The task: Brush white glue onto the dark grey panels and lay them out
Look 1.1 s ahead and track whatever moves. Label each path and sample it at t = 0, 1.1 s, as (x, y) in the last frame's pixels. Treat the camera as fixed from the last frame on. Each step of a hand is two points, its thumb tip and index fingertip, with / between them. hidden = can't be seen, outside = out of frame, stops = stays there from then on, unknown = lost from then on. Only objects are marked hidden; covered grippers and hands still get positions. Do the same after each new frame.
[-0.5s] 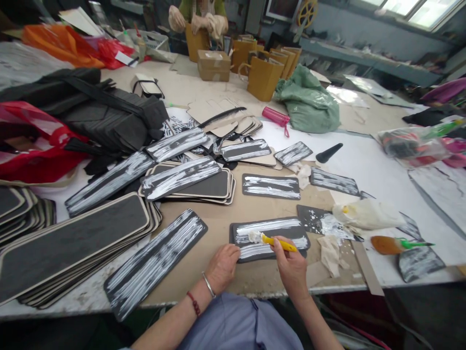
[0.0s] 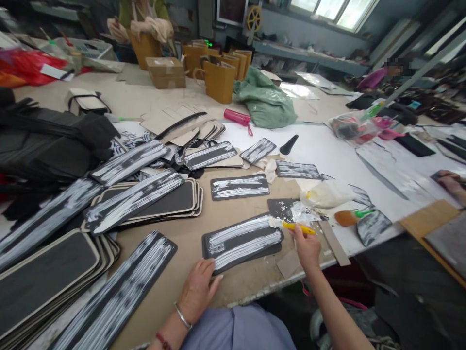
yellow-handled glue brush: (293, 227) (267, 253)
left hand: (219, 276)/(219, 265) (205, 267)/(211, 258)
right hand: (297, 224)/(295, 227) (268, 262)/(264, 250)

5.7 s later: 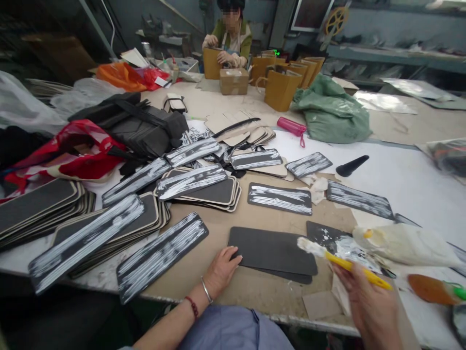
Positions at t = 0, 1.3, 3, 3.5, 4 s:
yellow-handled glue brush: (342, 262) (343, 266) hidden (347, 264) (317, 253)
left hand: (234, 263)/(242, 259) (234, 264)/(244, 264) (225, 259)/(239, 255) (228, 263)/(240, 258) (231, 264)/(241, 258)

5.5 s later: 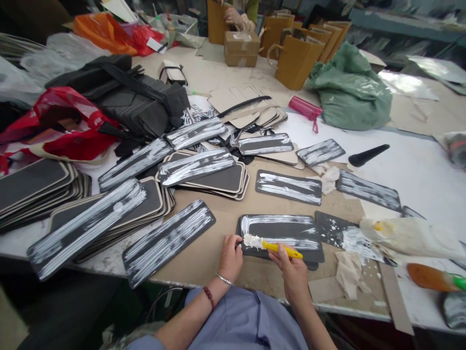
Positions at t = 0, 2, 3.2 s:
yellow-handled glue brush: (272, 247) (353, 266) (327, 264)
right hand: (279, 245)/(276, 243) (361, 266)/(350, 266) (331, 269)/(329, 261)

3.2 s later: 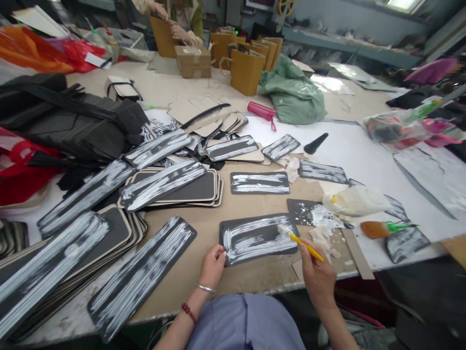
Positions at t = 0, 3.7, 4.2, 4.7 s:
yellow-handled glue brush: (301, 243) (361, 202) (357, 200) hidden
dark grey panel: (258, 238) (254, 130) stops
right hand: (304, 246)/(302, 239) (362, 201)/(356, 202) (360, 202)/(354, 202) unknown

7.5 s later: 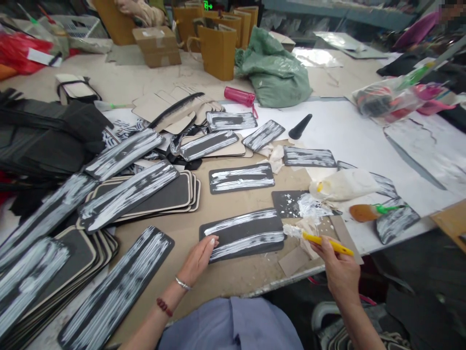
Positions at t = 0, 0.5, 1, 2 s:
yellow-handled glue brush: hidden (278, 249) (209, 268) (268, 245)
left hand: (213, 242)/(218, 241) (211, 262)/(211, 248) (206, 264)/(211, 256) (205, 249)/(208, 241)

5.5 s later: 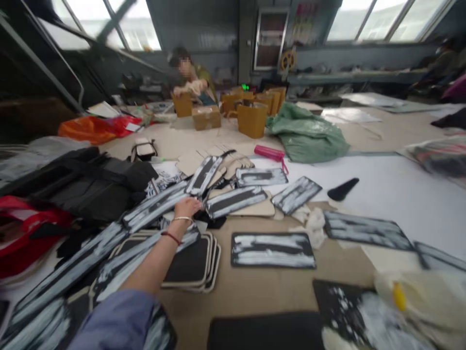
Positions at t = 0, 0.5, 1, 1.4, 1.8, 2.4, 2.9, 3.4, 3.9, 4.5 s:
left hand: (195, 194)/(196, 199) outside outside/(243, 340) outside outside stops

